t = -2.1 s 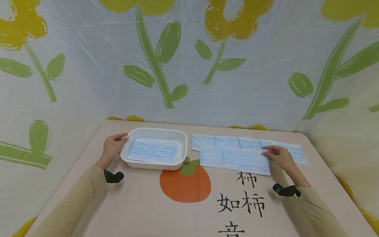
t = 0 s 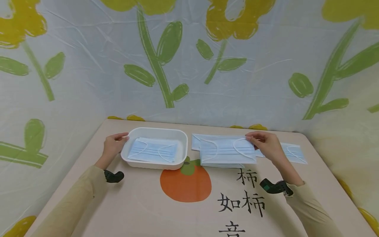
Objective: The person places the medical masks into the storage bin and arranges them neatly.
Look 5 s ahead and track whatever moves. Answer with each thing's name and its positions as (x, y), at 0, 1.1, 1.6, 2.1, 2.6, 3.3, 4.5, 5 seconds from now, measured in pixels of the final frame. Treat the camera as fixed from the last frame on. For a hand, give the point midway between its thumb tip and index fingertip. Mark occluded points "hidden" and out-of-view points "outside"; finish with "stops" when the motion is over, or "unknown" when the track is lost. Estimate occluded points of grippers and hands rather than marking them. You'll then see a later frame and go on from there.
light blue medical mask: (228, 150) (198, 143) (184, 140) (173, 142) (164, 144) (157, 146) (151, 150) (153, 151)
right hand: (254, 137) (223, 128) (209, 127) (198, 130) (189, 132) (182, 134) (176, 139) (180, 137)

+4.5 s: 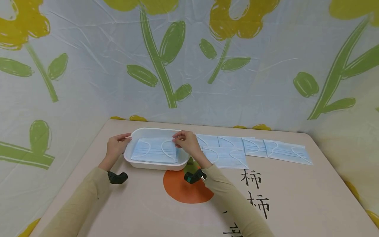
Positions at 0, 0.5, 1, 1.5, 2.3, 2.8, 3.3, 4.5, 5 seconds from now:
right hand: (179, 139) (183, 138) (191, 136) (202, 136) (228, 142) (249, 149) (269, 151) (302, 151) (306, 149)

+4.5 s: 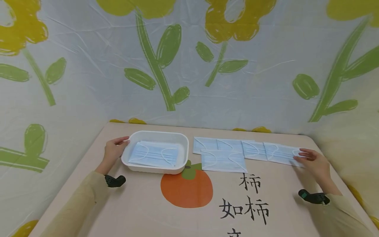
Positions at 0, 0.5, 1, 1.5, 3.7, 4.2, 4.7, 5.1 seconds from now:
light blue medical mask: (287, 155) (287, 155) (286, 155) (286, 155) hidden hidden (276, 148) (264, 148)
right hand: (303, 154) (307, 152) (311, 152) (311, 155) unknown

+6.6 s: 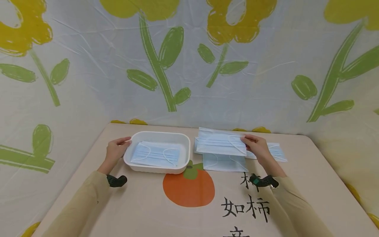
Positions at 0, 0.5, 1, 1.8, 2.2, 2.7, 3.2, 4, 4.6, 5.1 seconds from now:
light blue medical mask: (221, 142) (210, 142) (199, 141) (174, 144) (166, 146) (160, 148) (156, 150) (155, 153) stops
right hand: (249, 137) (236, 135) (225, 135) (201, 136) (191, 136) (184, 137) (180, 139) (180, 144) (185, 137) (194, 135)

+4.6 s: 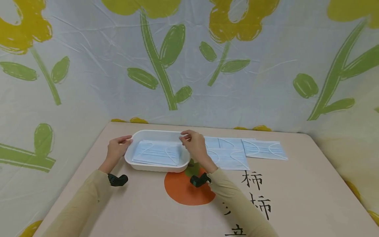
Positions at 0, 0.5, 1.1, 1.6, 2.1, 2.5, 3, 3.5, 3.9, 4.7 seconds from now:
right hand: (186, 136) (196, 134) (209, 136) (222, 139) (236, 143) (247, 148) (250, 149) (248, 152) stops

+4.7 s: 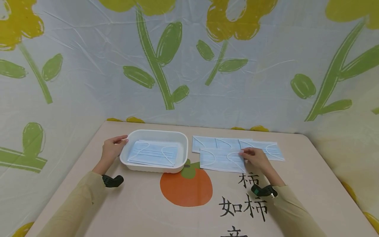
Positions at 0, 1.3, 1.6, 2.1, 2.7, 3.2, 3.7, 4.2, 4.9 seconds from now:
light blue medical mask: (223, 160) (225, 160) (226, 158) (226, 152) (224, 146) (217, 142) (203, 140) (185, 138) (167, 144)
right hand: (247, 153) (251, 151) (252, 149) (254, 144) (255, 137) (247, 133) (231, 132) (214, 131) (195, 133)

